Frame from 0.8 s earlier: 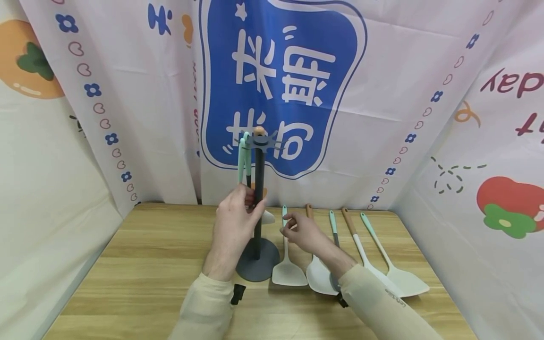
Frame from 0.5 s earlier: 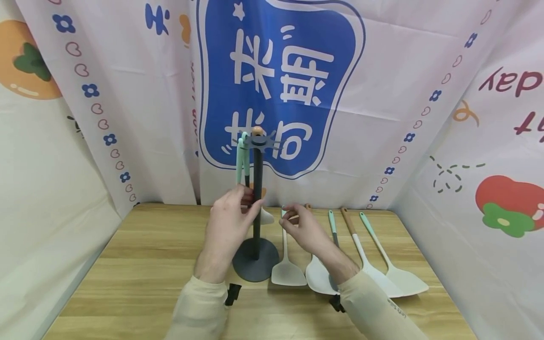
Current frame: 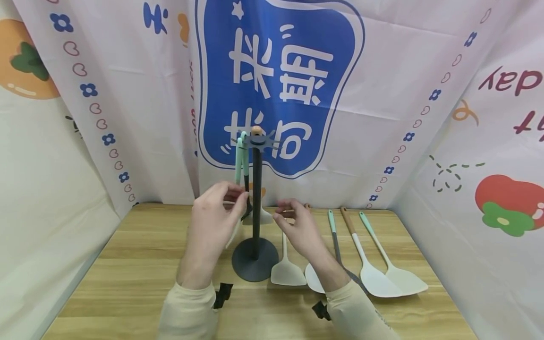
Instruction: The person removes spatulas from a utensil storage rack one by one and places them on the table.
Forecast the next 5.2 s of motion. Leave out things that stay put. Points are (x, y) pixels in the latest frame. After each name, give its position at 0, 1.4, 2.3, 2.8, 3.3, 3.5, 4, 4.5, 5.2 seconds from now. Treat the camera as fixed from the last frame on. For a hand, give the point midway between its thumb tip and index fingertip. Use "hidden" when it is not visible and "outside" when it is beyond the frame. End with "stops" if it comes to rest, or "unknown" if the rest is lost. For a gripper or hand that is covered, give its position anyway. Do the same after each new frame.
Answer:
cream spatula with mint handle: (238, 178) (237, 191) (235, 190) (228, 193) (214, 191) (213, 194) (211, 203) (212, 215) (213, 241)
left hand: (238, 193) (229, 189) (230, 196) (221, 196) (210, 194) (208, 195) (207, 203) (208, 214) (210, 234)
right hand: (268, 210) (246, 212) stops

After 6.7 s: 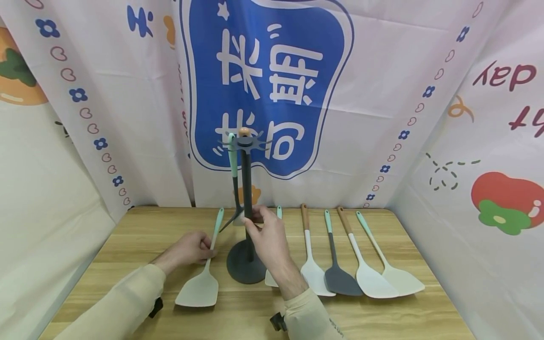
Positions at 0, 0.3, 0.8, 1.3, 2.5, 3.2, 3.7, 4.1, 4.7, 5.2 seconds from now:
dark gray spatula with mint handle: (235, 184) (235, 184) (235, 184) (235, 184) (235, 184) (236, 185) (236, 183) (234, 182) (227, 179) (214, 180)
left hand: (206, 251) (206, 251) (205, 233) (210, 216) (219, 190) (225, 181) (230, 180) (227, 180) (220, 176) (207, 176)

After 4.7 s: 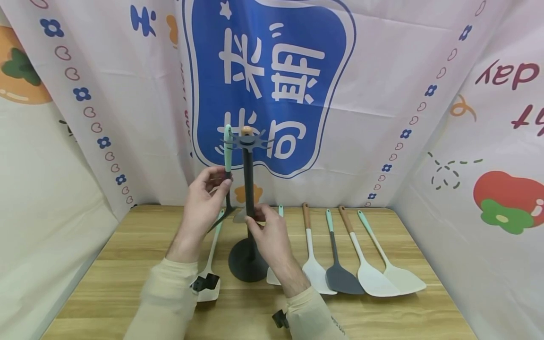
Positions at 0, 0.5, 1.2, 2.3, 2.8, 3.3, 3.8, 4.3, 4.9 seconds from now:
dark gray spatula with mint handle: (229, 178) (216, 178) (206, 193) (184, 216) (179, 231) (178, 244) (180, 249) stops
left hand: (222, 175) (209, 174) (200, 185) (182, 201) (178, 212) (179, 221) (182, 225) (183, 227) (183, 231)

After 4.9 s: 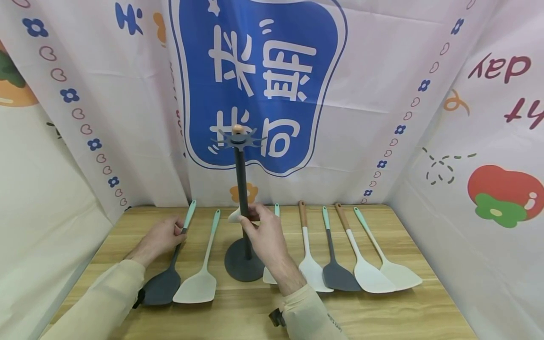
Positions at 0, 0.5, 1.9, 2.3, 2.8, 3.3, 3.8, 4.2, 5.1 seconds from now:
white spatula with wooden handle: (235, 215) (235, 215) (235, 215) (235, 215) (235, 215) (239, 184) (238, 183) (237, 179) (228, 172)
left hand: (178, 233) (177, 231) (206, 198) (214, 187) (224, 176) (234, 177) (234, 174) (232, 171) (223, 166)

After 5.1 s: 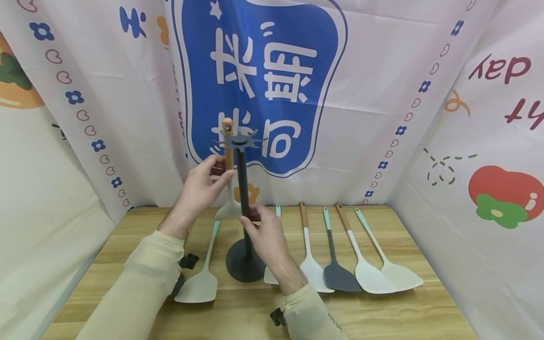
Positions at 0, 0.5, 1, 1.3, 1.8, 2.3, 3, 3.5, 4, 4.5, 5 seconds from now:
white spatula with wooden handle: (230, 173) (216, 175) (202, 181) (192, 184) (176, 191) (161, 200) (139, 218) (129, 239) (128, 251) (131, 255) (134, 257)
left hand: (224, 167) (211, 169) (196, 173) (186, 176) (169, 180) (155, 185) (135, 200) (127, 214) (128, 222) (133, 225) (139, 231)

